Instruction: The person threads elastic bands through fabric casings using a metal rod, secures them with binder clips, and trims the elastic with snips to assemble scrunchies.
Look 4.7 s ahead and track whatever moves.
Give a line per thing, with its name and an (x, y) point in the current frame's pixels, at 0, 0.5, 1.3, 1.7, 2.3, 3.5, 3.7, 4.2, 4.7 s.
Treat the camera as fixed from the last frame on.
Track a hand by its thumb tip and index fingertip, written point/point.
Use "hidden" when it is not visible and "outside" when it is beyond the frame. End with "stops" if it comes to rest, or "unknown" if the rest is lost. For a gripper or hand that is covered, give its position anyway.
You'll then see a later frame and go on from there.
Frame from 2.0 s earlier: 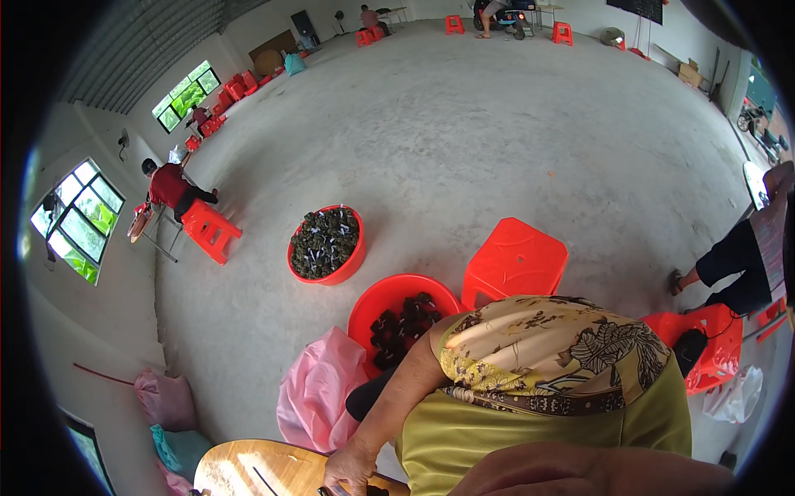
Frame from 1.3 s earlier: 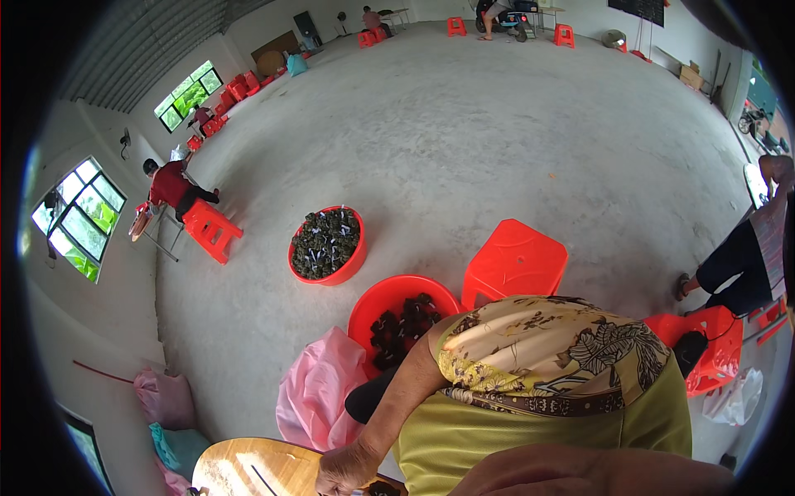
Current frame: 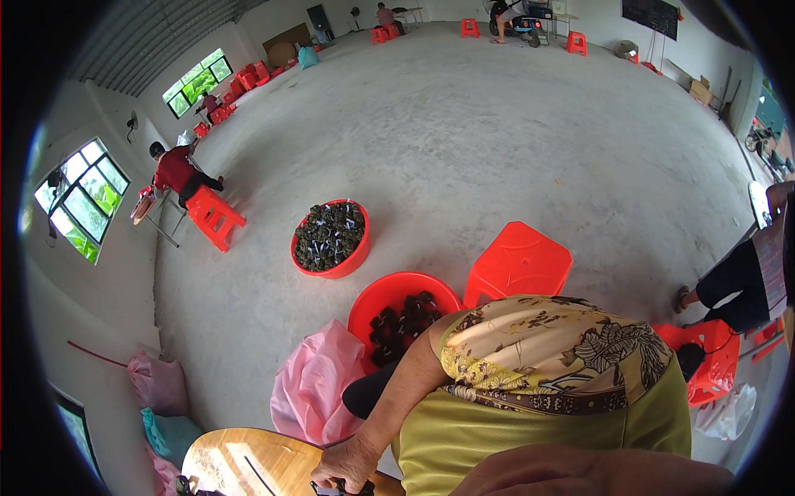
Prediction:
dark green scrunchie: (358, 490) outside outside outside outside outside outside stops
left hand: (334, 452)/(329, 448) outside/(338, 495) outside outside outside outside outside outside outside
right hand: outside/(333, 487) (356, 493)/outside (367, 327)/(361, 320) (302, 446)/(298, 448) outside outside outside outside outside

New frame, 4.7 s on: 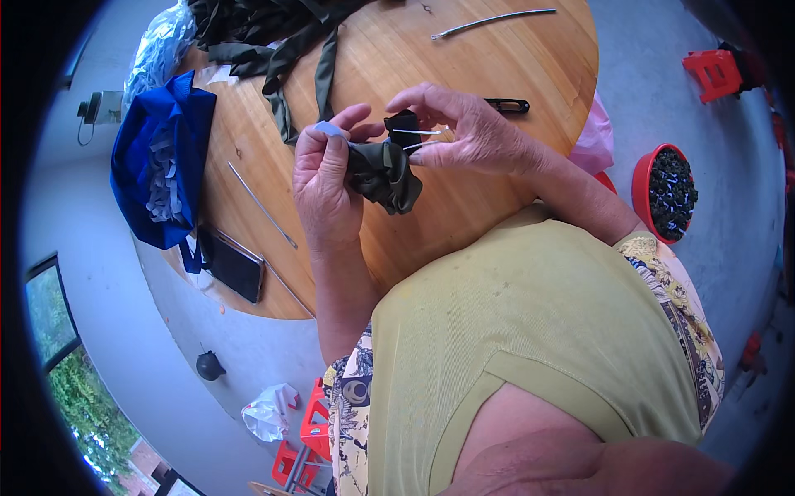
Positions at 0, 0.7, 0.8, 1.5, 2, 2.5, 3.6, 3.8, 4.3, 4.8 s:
dark green scrunchie: (384, 175) (415, 173) (411, 174) (396, 189) (388, 178) (416, 188) (414, 163) (422, 173) stops
black binder clip: (404, 129) (397, 116) (400, 107) (403, 131) (394, 79) stops
left hand: (332, 128)/(349, 125) (366, 120)/(373, 131) (367, 119)/(375, 132) (388, 144)/(395, 145) (366, 132)/(373, 129) (411, 150)/(418, 157) (386, 133)/(374, 108) (404, 143)/(379, 101) (399, 139)/(399, 137) (404, 151)/(403, 152)
right hand: (415, 162)/(392, 115) (405, 126)/(391, 97) (409, 121)/(395, 91) (416, 123)/(401, 107) (396, 84)/(399, 44) (404, 58)/(410, 57) (398, 117)/(398, 119) (399, 131)/(404, 126) (407, 145)/(408, 135) (413, 142)/(398, 135)

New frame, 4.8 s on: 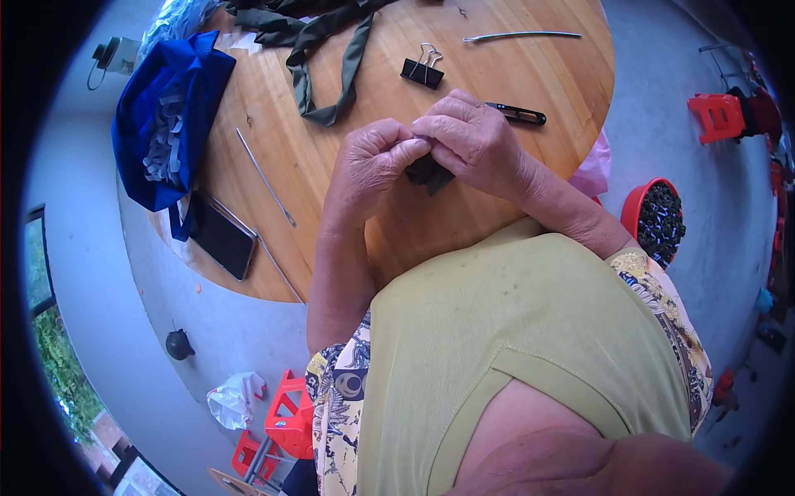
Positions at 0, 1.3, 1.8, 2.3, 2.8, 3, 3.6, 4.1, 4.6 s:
dark green scrunchie: (430, 171) (411, 153) (405, 151) (418, 150) (422, 136) (448, 159) (439, 152) (603, 196) hidden
left hand: (423, 142)/(422, 144) (373, 101)/(388, 119) (372, 101)/(387, 115) (370, 103)/(380, 102) (429, 142)/(420, 116) (437, 149)/(438, 129) (413, 141)/(424, 119) (414, 132)/(420, 125) (387, 113)/(382, 105)
right hand: (433, 135)/(422, 125) (425, 138)/(428, 134) (435, 153)/(432, 151) (440, 121)/(438, 119) (447, 106)/(447, 102) (444, 100)/(443, 95) (454, 163)/(443, 148) (605, 198)/(609, 194) (584, 125)/(590, 114)

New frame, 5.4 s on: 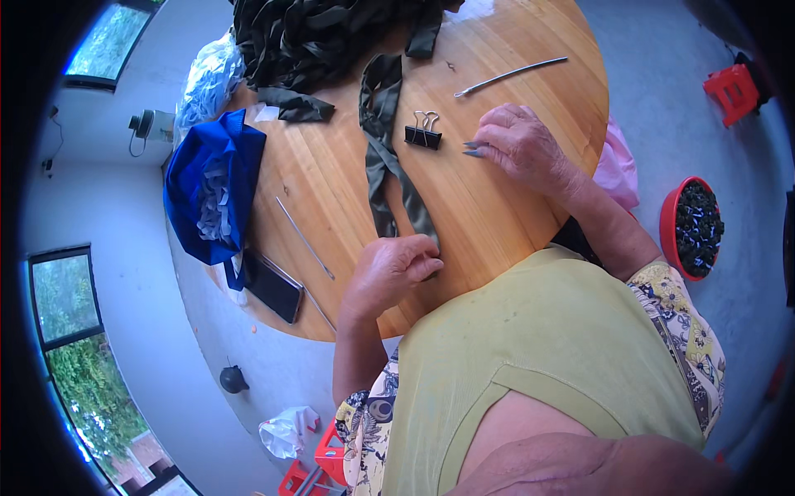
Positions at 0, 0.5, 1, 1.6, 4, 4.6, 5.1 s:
curved metal threading rod: (512, 73) (514, 77) (529, 96) (529, 100) (503, 157) (480, 180) (480, 181)
long white elastic band: hidden hidden (208, 195) (249, 205) (336, 216) (323, 217) (323, 217)
left hand: (432, 265)/(428, 255) (226, 194)/(226, 190) (230, 199)/(226, 191) (307, 194)/(303, 185) (441, 164)/(447, 162) (417, 167)/(425, 163) (420, 168)/(427, 163)
right hand: (486, 148)/(487, 140) (509, 83)/(500, 78) (512, 88)/(514, 87) (528, 96)/(525, 94) (495, 160)/(493, 158) (474, 183)/(474, 185) (473, 181)/(471, 186)

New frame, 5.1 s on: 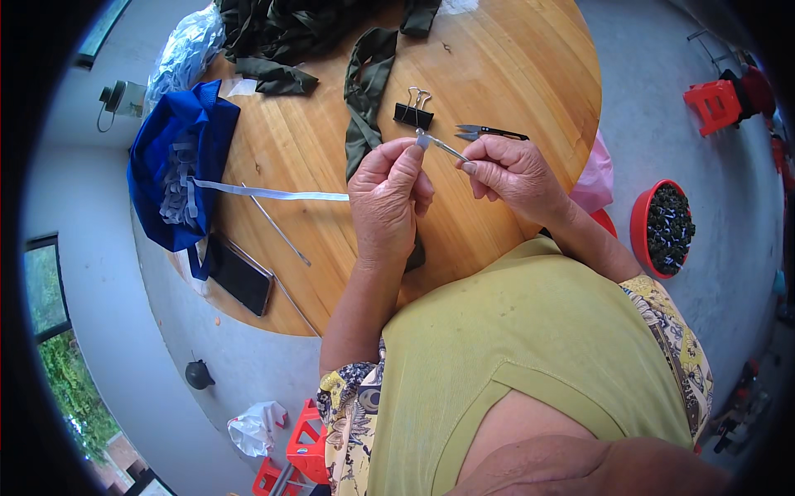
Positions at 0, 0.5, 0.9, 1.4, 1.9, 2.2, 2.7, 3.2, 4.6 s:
curved metal threading rod: (476, 165) (476, 169) (473, 171) (474, 175) (503, 179) (503, 179) (503, 179) (503, 179) (519, 192)
long white elastic band: (302, 196) (303, 196) (302, 195) (303, 197) (295, 201) (353, 187) (447, 171) (335, 184) (314, 176)
left hand: (413, 146)/(420, 142) (417, 147)/(422, 145) (416, 145)/(419, 146) (414, 147)/(422, 147) (403, 157)/(404, 155) (414, 152)/(416, 151) (455, 175)/(458, 171) (445, 173)/(444, 155) (436, 189)/(434, 187)
right hand: (467, 165)/(463, 170) (468, 167)/(464, 171) (465, 170)/(463, 175) (461, 176)/(466, 180) (454, 183)/(456, 174) (444, 184)/(450, 179) (447, 175)/(451, 168) (460, 165)/(457, 176) (466, 192)/(472, 188)

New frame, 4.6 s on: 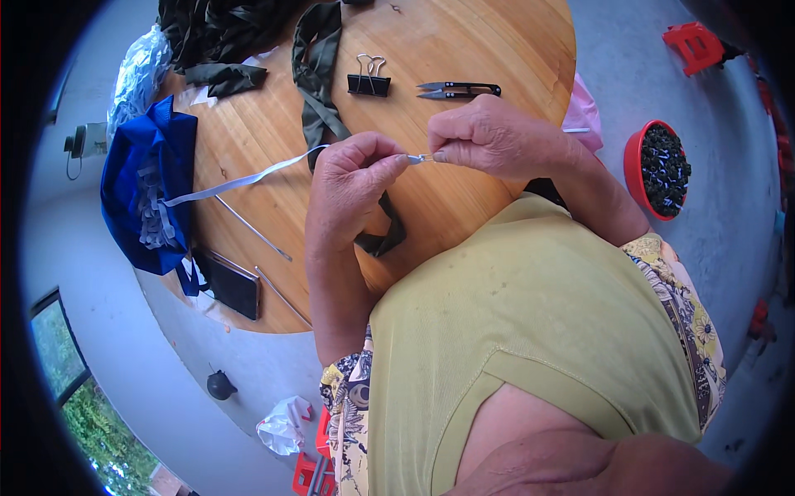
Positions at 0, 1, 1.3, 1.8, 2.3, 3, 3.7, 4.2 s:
black binder clip: (368, 84) (368, 84) (368, 84) (368, 84) (368, 84) (348, 101) (371, 108) (396, 96)
curved metal threading rod: (497, 146) (444, 193) (446, 195) (469, 190) stops
long white elastic band: (273, 169) (250, 192) (263, 203) (369, 140) (381, 167) (364, 189) (368, 212) (369, 214)
left hand: (405, 157)/(404, 155) (182, 213)/(183, 219) (192, 186)/(203, 181) (368, 160)/(373, 165) (368, 127)/(366, 106) (337, 119)/(337, 109) (365, 128)/(371, 127) (359, 130)/(361, 133)
right hand: (438, 155)/(445, 149) (349, 163)/(345, 149) (358, 166)/(358, 158) (355, 102)/(349, 118) (353, 148)/(378, 167) (358, 87)/(358, 86) (396, 108)/(379, 75) (418, 78)/(406, 69)

